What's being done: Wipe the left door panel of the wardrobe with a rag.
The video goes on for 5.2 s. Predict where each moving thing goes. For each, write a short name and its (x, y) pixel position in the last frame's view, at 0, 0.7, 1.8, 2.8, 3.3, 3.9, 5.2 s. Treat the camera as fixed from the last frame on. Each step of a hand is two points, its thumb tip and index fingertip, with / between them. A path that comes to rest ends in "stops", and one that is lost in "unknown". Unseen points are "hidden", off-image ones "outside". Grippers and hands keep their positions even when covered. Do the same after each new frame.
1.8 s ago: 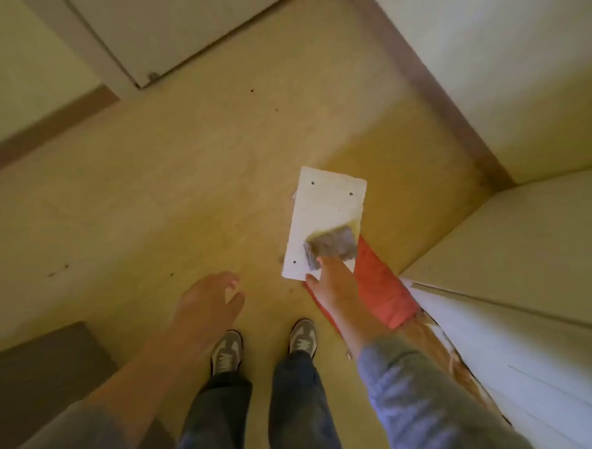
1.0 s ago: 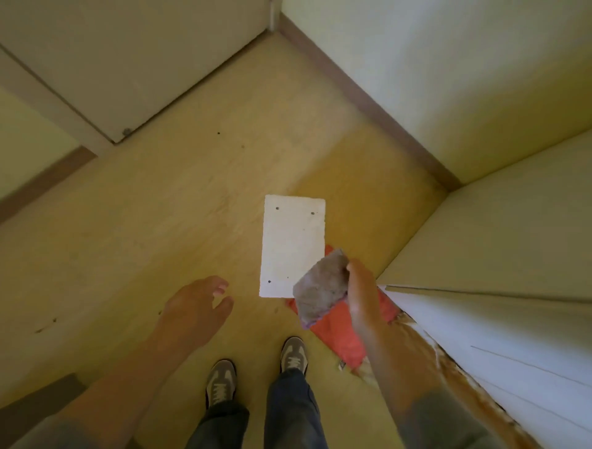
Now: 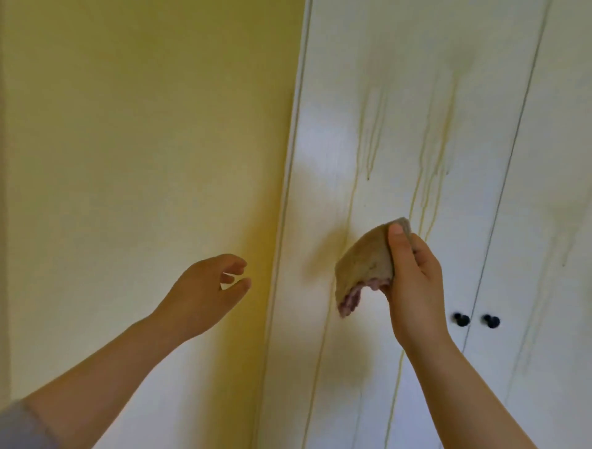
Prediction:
gray cleaning rag: (367, 264) outside outside outside (400, 55) (402, 73) outside
left hand: (250, 276)/(250, 262) (298, 52)/(286, 48) (324, 48)/(314, 46) (312, 58)/(302, 37) stops
right hand: (394, 223)/(377, 252) outside outside outside (412, 42)/(395, 28) (409, 66)/(395, 51) outside

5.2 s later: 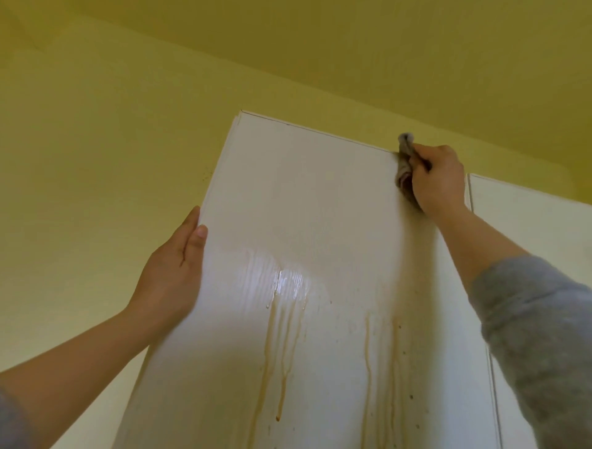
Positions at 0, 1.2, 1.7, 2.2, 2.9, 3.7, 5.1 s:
gray cleaning rag: (406, 169) (416, 296) (301, 257) (196, 253) (296, 233) (326, 254) (398, 288)
left hand: (200, 226)/(197, 202) (202, 225)/(198, 204) (162, 297)/(183, 273) (133, 356)/(160, 332) (181, 342)/(159, 337) (166, 350)/(176, 314) (172, 343)/(176, 318)
right hand: (417, 158)/(400, 160) (440, 305)/(416, 267) (328, 243)/(303, 209) (209, 245)/(197, 222) (311, 216)/(297, 198) (343, 249)/(328, 227) (419, 296)/(403, 265)

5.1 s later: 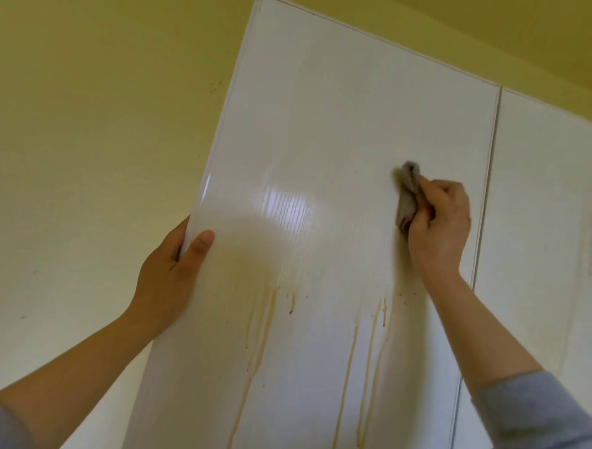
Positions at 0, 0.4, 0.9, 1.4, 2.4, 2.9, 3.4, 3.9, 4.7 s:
gray cleaning rag: (408, 197) (396, 267) (422, 272) (326, 276) (281, 239) (250, 341) (259, 373) (362, 279) (372, 347)
left hand: (207, 226)/(206, 210) (210, 229)/(211, 216) (206, 227)/(208, 211) (167, 262)/(196, 247) (160, 306)/(176, 295) (201, 301)/(200, 283) (199, 294)/(194, 280) (198, 297)/(196, 278) (196, 301)/(196, 284)
right hand: (426, 204)/(415, 176) (423, 274)/(409, 239) (439, 294)/(428, 254) (353, 277)/(330, 237) (301, 237)/(289, 206) (266, 324)/(250, 301) (272, 357)/(260, 342) (386, 283)/(370, 247) (392, 349)/(385, 324)

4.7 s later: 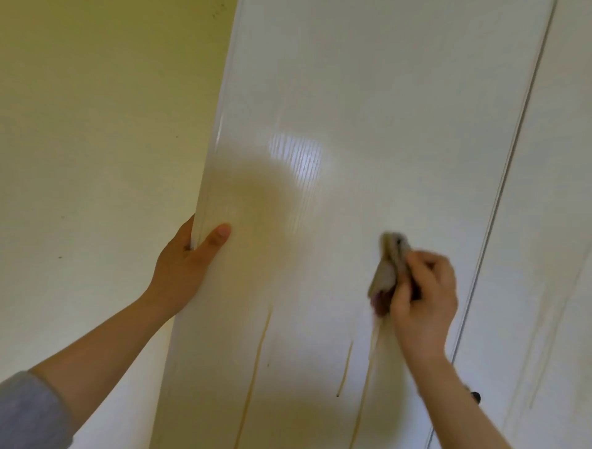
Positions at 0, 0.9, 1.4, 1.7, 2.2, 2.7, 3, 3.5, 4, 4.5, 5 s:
gray cleaning rag: (388, 272) (386, 327) (254, 282) (183, 320) (287, 277) (241, 386) (340, 288) (313, 377) (328, 384) (406, 319) (432, 366)
left hand: (224, 223)/(221, 211) (226, 223)/(226, 214) (158, 293)/(198, 283) (143, 301)/(193, 300) (201, 280)/(205, 266) (197, 278)/(205, 279) (189, 287)/(204, 278) (190, 286)/(204, 278) (189, 285)/(203, 280) (191, 285)/(205, 280) (191, 283)/(202, 284)
right hand: (407, 273)/(402, 251) (407, 329)/(393, 304) (278, 279)/(261, 254) (203, 313)/(198, 302) (311, 280)/(297, 255) (267, 374)/(251, 370) (364, 295)/(352, 271) (340, 385)/(323, 359) (351, 392)/(332, 369) (424, 335)/(415, 311) (454, 378)/(445, 359)

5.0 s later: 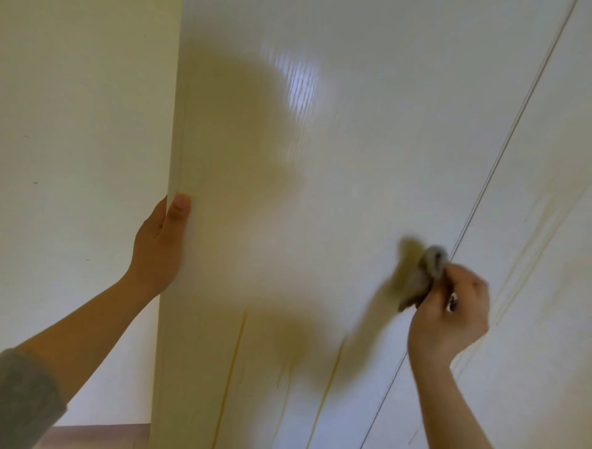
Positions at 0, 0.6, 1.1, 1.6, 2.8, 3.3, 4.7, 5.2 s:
gray cleaning rag: (425, 275) (378, 309) (313, 293) (167, 338) (274, 301) (309, 309) (388, 332) (345, 393)
left hand: (177, 192)/(190, 197) (178, 193)/(193, 200) (157, 213)/(191, 224) (126, 266)/(173, 272) (193, 294)/(187, 287) (220, 309)/(177, 280) (223, 310)/(180, 287) (222, 311)/(182, 285)
right hand: (445, 284)/(438, 269) (387, 333)/(385, 306) (329, 294)/(320, 276) (179, 334)/(180, 326) (292, 300)/(284, 290) (330, 310)/(318, 298) (407, 346)/(400, 326) (354, 407)/(345, 391)

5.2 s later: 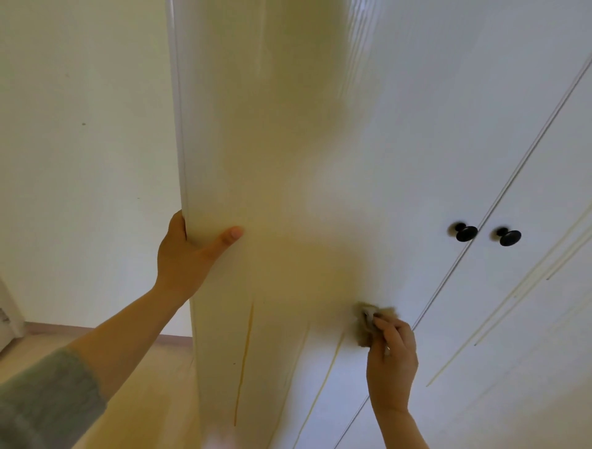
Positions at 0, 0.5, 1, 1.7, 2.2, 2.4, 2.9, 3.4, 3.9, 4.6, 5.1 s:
gray cleaning rag: (369, 322) (310, 316) (294, 359) (322, 368) (305, 388) (303, 403) (267, 357) (204, 274) (237, 324) (298, 325) (289, 359)
left hand: (238, 229)/(205, 208) (195, 273)/(200, 261) (197, 303)/(198, 284) (220, 308)/(208, 285) (206, 310)/(212, 308) (197, 331)/(206, 312) (192, 341)/(194, 309) stops
right hand: (378, 336)/(369, 320) (321, 318)/(314, 305) (305, 362)/(301, 347) (335, 364)/(327, 357) (316, 387)/(307, 383) (314, 395)/(304, 401) (276, 353)/(265, 351) (222, 283)/(210, 271) (247, 335)/(238, 314) (312, 335)/(301, 317) (303, 370)/(291, 352)

